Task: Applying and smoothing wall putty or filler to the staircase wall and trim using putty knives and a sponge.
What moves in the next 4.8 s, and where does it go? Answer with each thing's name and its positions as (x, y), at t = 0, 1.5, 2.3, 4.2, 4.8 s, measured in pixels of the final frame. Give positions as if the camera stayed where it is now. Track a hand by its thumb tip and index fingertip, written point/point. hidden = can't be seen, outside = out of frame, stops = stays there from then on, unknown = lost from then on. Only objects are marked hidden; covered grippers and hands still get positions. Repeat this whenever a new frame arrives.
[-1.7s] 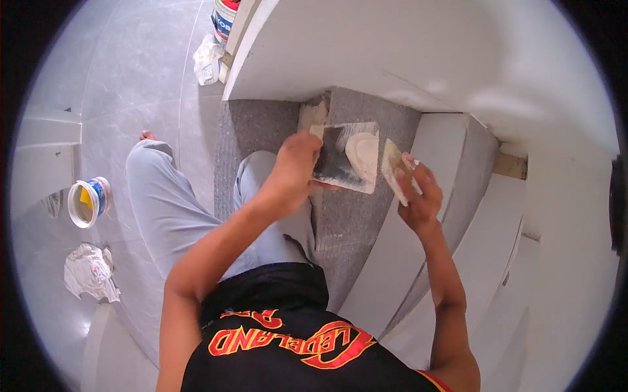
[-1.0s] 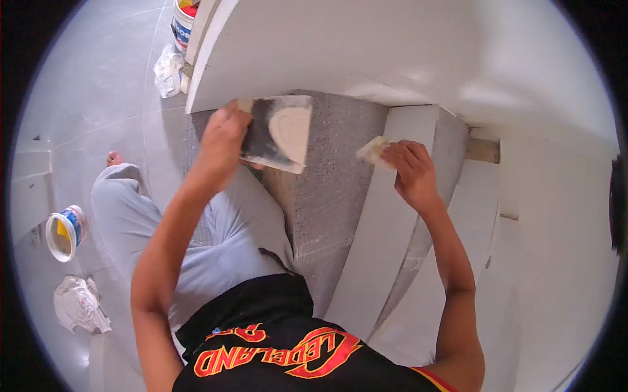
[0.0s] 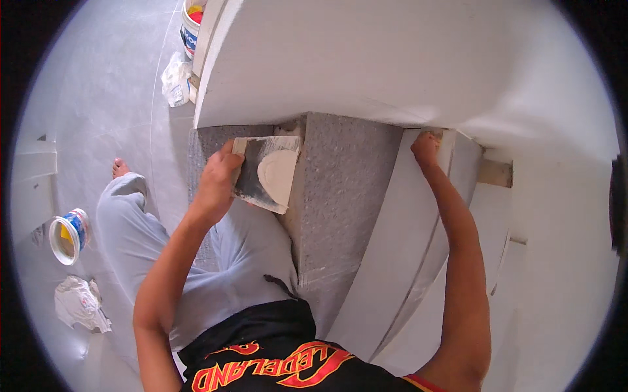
wide metal putty knife: (266, 171) (269, 175) (274, 177) (263, 169) (277, 183)
yellow plastic scraper: (432, 135) (440, 149) (447, 145) (421, 137) (405, 157)
left hand: (243, 165)/(246, 155) (245, 162)/(255, 159) (246, 165)/(255, 158) (230, 160)/(240, 162) (247, 176)/(253, 171)
right hand: (422, 142)/(425, 139) (426, 155)/(427, 146) (426, 142)/(424, 142) (411, 144)/(415, 142) (396, 142)/(398, 139)

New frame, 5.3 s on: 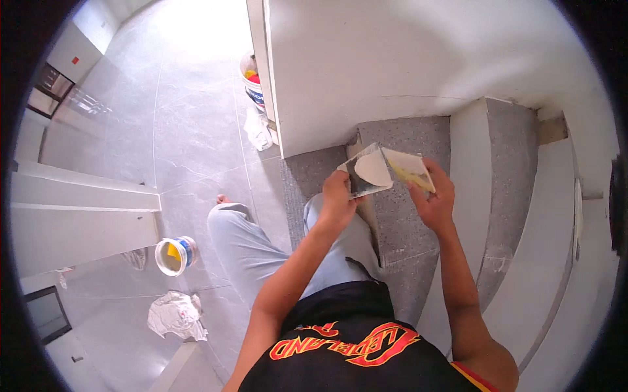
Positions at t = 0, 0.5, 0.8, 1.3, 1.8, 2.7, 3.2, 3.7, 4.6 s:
wide metal putty knife: (367, 171) (338, 173) (273, 193) (261, 211) (259, 211) (357, 182) (387, 163) (318, 181) (320, 191)
yellow plastic scraper: (408, 170) (398, 162) (439, 136) (444, 121) (449, 117) (442, 156) (422, 182) (584, 209) (579, 239)
left hand: (346, 169)/(356, 166) (326, 172)/(325, 158) (256, 186)/(268, 175) (248, 205)/(257, 194) (249, 208)/(251, 190) (340, 176)/(349, 164) (373, 165)/(375, 153) (303, 173)/(313, 161) (302, 191)/(307, 182)
right hand: (412, 179)/(417, 161) (402, 175)/(402, 164) (439, 134)/(434, 133) (442, 125)/(442, 123) (448, 121)/(449, 121) (442, 170)/(445, 162) (423, 194)/(422, 170) (578, 216)/(580, 219) (570, 180)/(574, 171)

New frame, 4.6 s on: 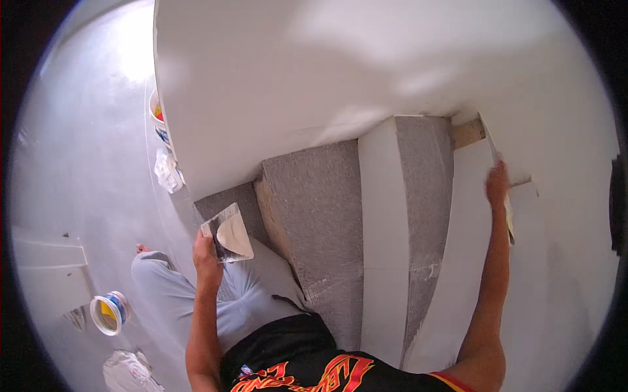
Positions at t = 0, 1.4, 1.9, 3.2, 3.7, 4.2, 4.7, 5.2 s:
wide metal putty knife: (228, 235) (231, 242) (247, 246) (186, 275) (185, 276) (192, 276) (204, 266) (239, 259)
left hand: (210, 238)/(214, 227) (210, 238)/(218, 225) (229, 238)/(244, 219) (171, 267)/(177, 249) (172, 268)/(176, 250) (179, 270)/(185, 251) (188, 261)/(190, 239) (221, 244)/(233, 226)
right hand: (488, 174)/(492, 165) (401, 139)/(389, 122) (298, 259)/(266, 222) (339, 137)/(342, 137) (342, 132)/(342, 132) (362, 126)/(363, 127) (311, 183)/(315, 157) (297, 256)/(281, 236)

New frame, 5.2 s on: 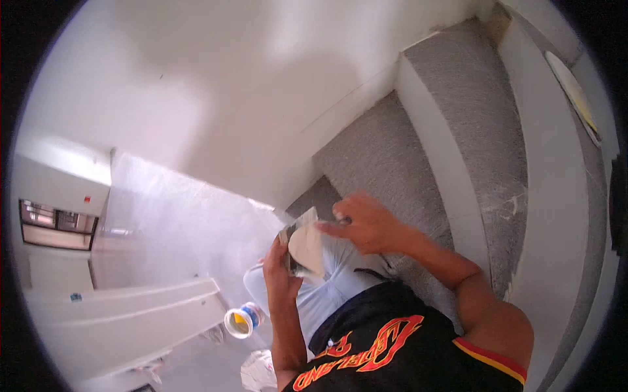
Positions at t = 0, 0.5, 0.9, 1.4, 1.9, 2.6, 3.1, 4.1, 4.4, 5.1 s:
wide metal putty knife: (302, 246) (309, 247) (311, 239) (273, 246) (270, 264) (270, 263) (274, 262) (308, 239) (309, 234) (304, 239)
left hand: (282, 239)/(293, 222) (283, 243)/(295, 222) (288, 236)/(297, 220) (261, 248)/(266, 248) (257, 263)/(263, 262) (258, 264)/(263, 260) (259, 265)/(266, 250) (280, 235)/(290, 218) (286, 229)/(301, 213) (281, 235)/(292, 217)
right hand: (349, 232)/(318, 221) (362, 228)/(344, 223) (354, 232)/(346, 228) (396, 110)/(395, 106) (392, 96)/(395, 92) (399, 71)/(398, 68) (390, 81)/(388, 78) (362, 230)/(337, 220) (362, 236)/(340, 227) (362, 235)/(333, 212)

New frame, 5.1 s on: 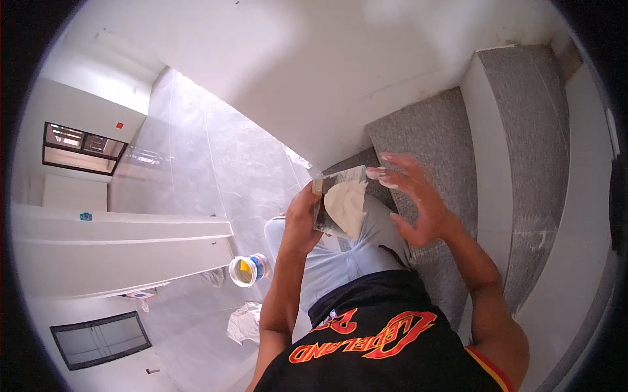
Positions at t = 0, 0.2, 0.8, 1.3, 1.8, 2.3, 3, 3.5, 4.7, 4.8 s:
wide metal putty knife: (341, 203) (343, 204) (291, 221) (284, 225) (286, 228) (282, 229) (309, 213) (333, 215) (290, 231) (291, 230)
left hand: (320, 192)/(335, 178) (323, 191)/(336, 181) (286, 220)/(287, 214) (271, 221)/(279, 220) (274, 222)/(280, 221) (270, 224)/(277, 223) (302, 210)/(303, 209) (303, 201)/(321, 184) (281, 226)/(285, 223) (280, 226)/(285, 224)
right hand: (401, 214)/(383, 181) (397, 212)/(379, 181) (453, 89)/(457, 87) (455, 76)/(457, 76) (453, 84)/(454, 86) (454, 68)/(456, 71) (379, 191)/(367, 152) (406, 218)/(384, 208) (460, 84)/(466, 74) (461, 82)/(467, 72)

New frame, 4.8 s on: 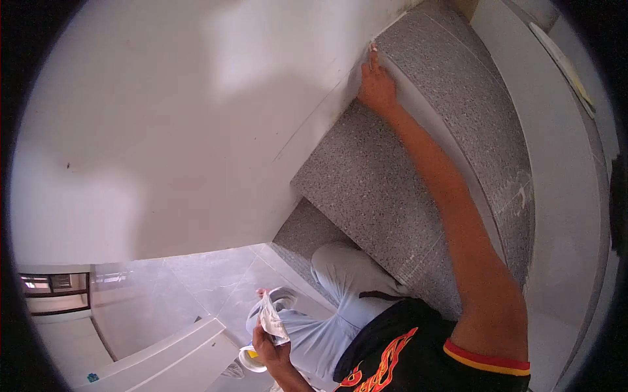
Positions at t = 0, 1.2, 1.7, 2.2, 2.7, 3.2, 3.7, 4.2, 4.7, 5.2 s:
wide metal putty knife: (272, 319) (277, 318) (277, 320) (278, 319) (286, 294) (290, 306) (287, 302) (287, 302) (264, 309) (266, 312)
left hand: (260, 321)/(263, 316) (267, 320)/(268, 304) (260, 318)/(266, 311) (265, 321)/(267, 304) (262, 295)/(271, 275) (258, 307)/(268, 289) (257, 305)/(265, 284) (253, 305)/(262, 284) (246, 309)/(253, 292) (249, 310)/(257, 294)
right hand: (366, 80)/(368, 67) (361, 88)/(366, 69) (363, 80)/(365, 64) (366, 94)/(367, 74) (346, 302)/(334, 294) (349, 301)/(333, 301) (357, 310)/(344, 309) (338, 287)/(322, 291) (352, 129)/(357, 112) (367, 82)/(370, 65)

